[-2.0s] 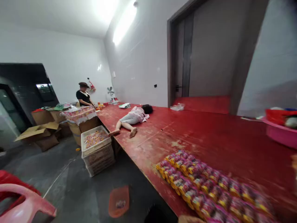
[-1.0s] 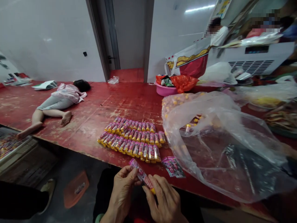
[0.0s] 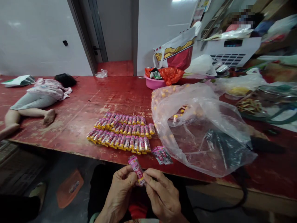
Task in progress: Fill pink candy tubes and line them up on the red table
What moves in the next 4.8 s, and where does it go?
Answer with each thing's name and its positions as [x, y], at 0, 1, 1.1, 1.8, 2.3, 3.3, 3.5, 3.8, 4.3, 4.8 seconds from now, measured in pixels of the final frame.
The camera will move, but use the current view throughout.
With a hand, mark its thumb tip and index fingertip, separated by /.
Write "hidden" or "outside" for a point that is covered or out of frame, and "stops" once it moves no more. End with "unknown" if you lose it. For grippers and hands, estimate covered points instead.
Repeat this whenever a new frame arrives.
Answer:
clear candy tube with yellow cap: [138, 172] [123, 146] [117, 135] hidden hidden hidden hidden hidden hidden hidden
pink printed wrapper sleeve: [136, 168] [123, 144] [116, 134] hidden hidden hidden hidden hidden hidden hidden
left hand: [139, 174]/[140, 169] [128, 148]/[124, 145] [122, 133]/[117, 129] [118, 118]/[117, 119] [120, 119]/[120, 115] [151, 169]/[154, 170] [156, 166]/[155, 168] [162, 162]/[160, 163] [166, 156]/[161, 153] [161, 153]/[157, 153]
right hand: [150, 181]/[144, 175] [149, 181]/[143, 173] [151, 180]/[145, 173] [164, 175]/[157, 172] [184, 153]/[179, 152] [166, 155]/[162, 157] [167, 156]/[162, 158] [169, 155]/[164, 156] [171, 154]/[167, 156] [175, 133]/[175, 134]

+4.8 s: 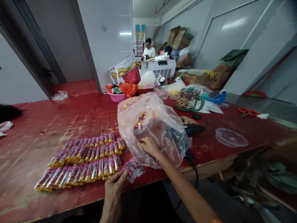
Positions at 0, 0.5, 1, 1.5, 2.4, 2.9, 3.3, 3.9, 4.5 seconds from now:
clear candy tube with yellow cap: hidden [144, 160] [133, 180] [130, 180] [129, 186] [133, 186] [137, 198] [134, 191] [100, 158]
pink printed wrapper sleeve: [128, 170] [121, 172] [117, 176] [115, 177] [121, 176] [130, 181] [134, 192] [132, 187] [99, 156]
left hand: [128, 172]/[127, 172] [118, 170]/[119, 172] [114, 174]/[116, 175] [114, 174]/[114, 177] [119, 182]/[117, 178] [135, 189]/[132, 182] [138, 198]/[139, 191] [136, 196]/[139, 190] [105, 162]/[102, 168]
right hand: [141, 142]/[142, 143] [149, 158]/[147, 155] [142, 184]/[139, 176] [139, 188]/[138, 180] [134, 200]/[133, 192] [140, 199]/[138, 188] [151, 205]/[142, 201] [149, 205]/[141, 197] [146, 189]/[141, 184]

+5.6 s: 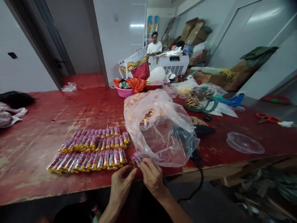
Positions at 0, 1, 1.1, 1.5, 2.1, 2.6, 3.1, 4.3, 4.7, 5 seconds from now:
clear candy tube with yellow cap: hidden [146, 122] [151, 131] [157, 170] [154, 177] [153, 183] [151, 185] [166, 185] [171, 186] [178, 198]
pink printed wrapper sleeve: [137, 159] [135, 162] [134, 162] [133, 164] [132, 169] [132, 169] [132, 170] [142, 166] [145, 165] [147, 176]
right hand: [144, 166]/[139, 164] [147, 125]/[147, 119] [150, 132]/[150, 126] [158, 174]/[158, 165] [154, 181]/[158, 175] [155, 187]/[160, 184] [152, 188]/[156, 186] unknown

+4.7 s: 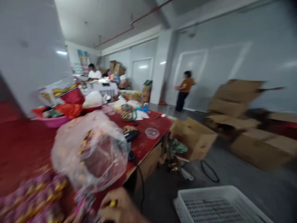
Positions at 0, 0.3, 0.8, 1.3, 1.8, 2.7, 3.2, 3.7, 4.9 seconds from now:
clear candy tube with yellow cap: [108, 208] [108, 216] outside outside outside outside outside outside hidden
pink printed wrapper sleeve: [82, 205] [82, 220] [82, 219] outside outside outside outside [14, 222] hidden
left hand: [93, 191]/[97, 200] [79, 213]/[81, 213] [76, 217]/[83, 212] outside outside outside outside outside outside
right hand: [101, 212]/[103, 215] [111, 213]/[109, 213] outside outside outside outside outside unknown

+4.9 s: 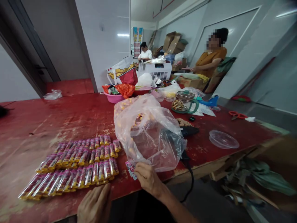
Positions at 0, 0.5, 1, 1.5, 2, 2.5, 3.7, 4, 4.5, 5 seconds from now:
clear candy tube with yellow cap: hidden hidden hidden hidden hidden [137, 204] [136, 208] [133, 210] [126, 205] [128, 204]
pink printed wrapper sleeve: [131, 168] [130, 171] [131, 170] [122, 179] [125, 180] [124, 186] [117, 192] [119, 193] [122, 197] [126, 199]
right hand: [136, 168]/[135, 174] [136, 168]/[134, 173] [139, 174]/[133, 175] [144, 147]/[141, 150] [132, 152]/[133, 152] [138, 186]/[135, 186] [146, 214]/[143, 205] outside/[140, 213] outside/[134, 203] [143, 218]/[134, 211]

